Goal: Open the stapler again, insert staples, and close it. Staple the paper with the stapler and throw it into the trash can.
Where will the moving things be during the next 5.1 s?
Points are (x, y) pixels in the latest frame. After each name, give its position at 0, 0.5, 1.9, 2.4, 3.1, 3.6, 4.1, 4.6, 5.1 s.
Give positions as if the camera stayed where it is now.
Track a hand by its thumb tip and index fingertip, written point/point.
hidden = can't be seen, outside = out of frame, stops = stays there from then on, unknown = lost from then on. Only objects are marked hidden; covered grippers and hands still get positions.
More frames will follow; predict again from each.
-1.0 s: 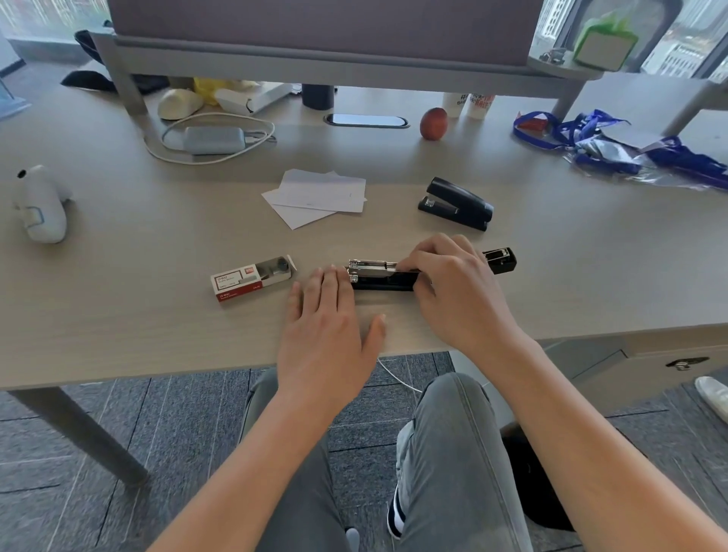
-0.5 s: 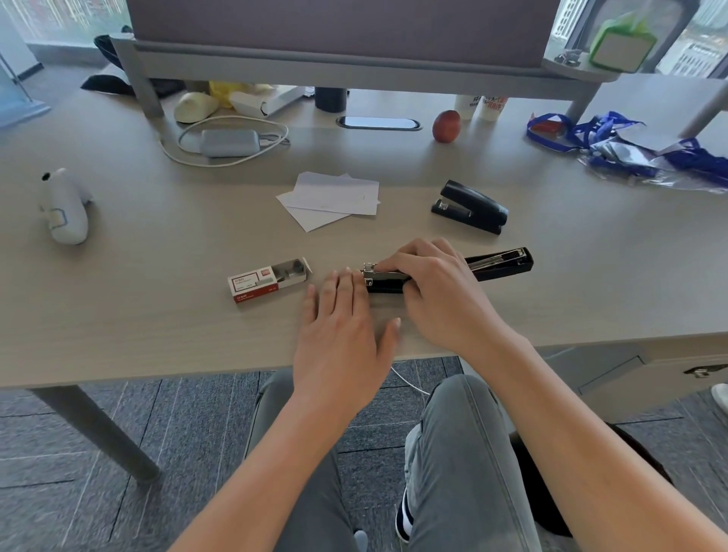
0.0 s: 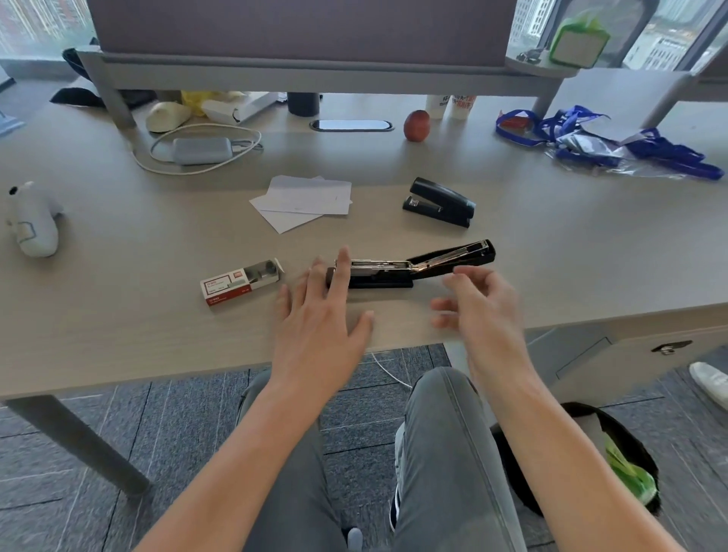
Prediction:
black stapler: (404, 271) (398, 264) (384, 222) (385, 221) (428, 222) (472, 275) (458, 285) (449, 279) (443, 279)
white paper sheet: (308, 195) (308, 195) (313, 188) (328, 195) (350, 181) (403, 222) (407, 245) (407, 234) (398, 240)
left hand: (371, 306)/(340, 243) (374, 304)/(341, 245) (338, 220)/(325, 192) (323, 203)/(315, 211) (328, 184)/(338, 184) (365, 222)/(377, 220) (376, 232)/(396, 230) (384, 246)/(385, 247) (374, 251)/(385, 245)
right hand: (449, 276)/(450, 271) (407, 243)/(411, 230) (391, 238)/(395, 221) (392, 235)/(393, 217) (430, 236)/(433, 223) (472, 245)/(457, 272) (449, 249)/(432, 286) (442, 242)/(429, 272) (435, 242)/(422, 274)

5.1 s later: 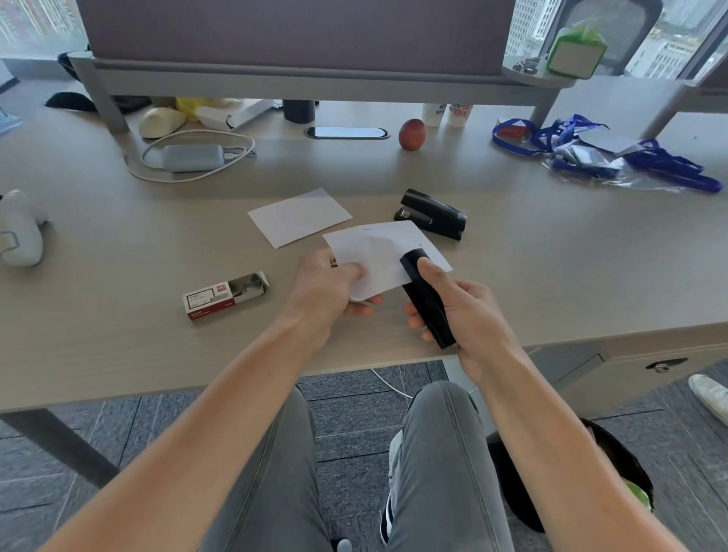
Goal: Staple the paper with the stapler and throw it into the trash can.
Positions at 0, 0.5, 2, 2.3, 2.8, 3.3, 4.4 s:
white paper sheet: (382, 257) (362, 247) (390, 248) (394, 259) (491, 290) (713, 442) (613, 477)
left hand: (359, 267)/(371, 260) (342, 260)/(347, 252) (338, 237)/(343, 249) (342, 248)/(348, 256) (438, 285)/(433, 240) (646, 404)/(680, 397) (612, 493)/(580, 469)
right hand: (420, 260)/(408, 291) (414, 253)/(397, 289) (437, 240)/(430, 243) (440, 251)/(433, 254) (546, 310)/(553, 278) outside (613, 501)/(615, 504)

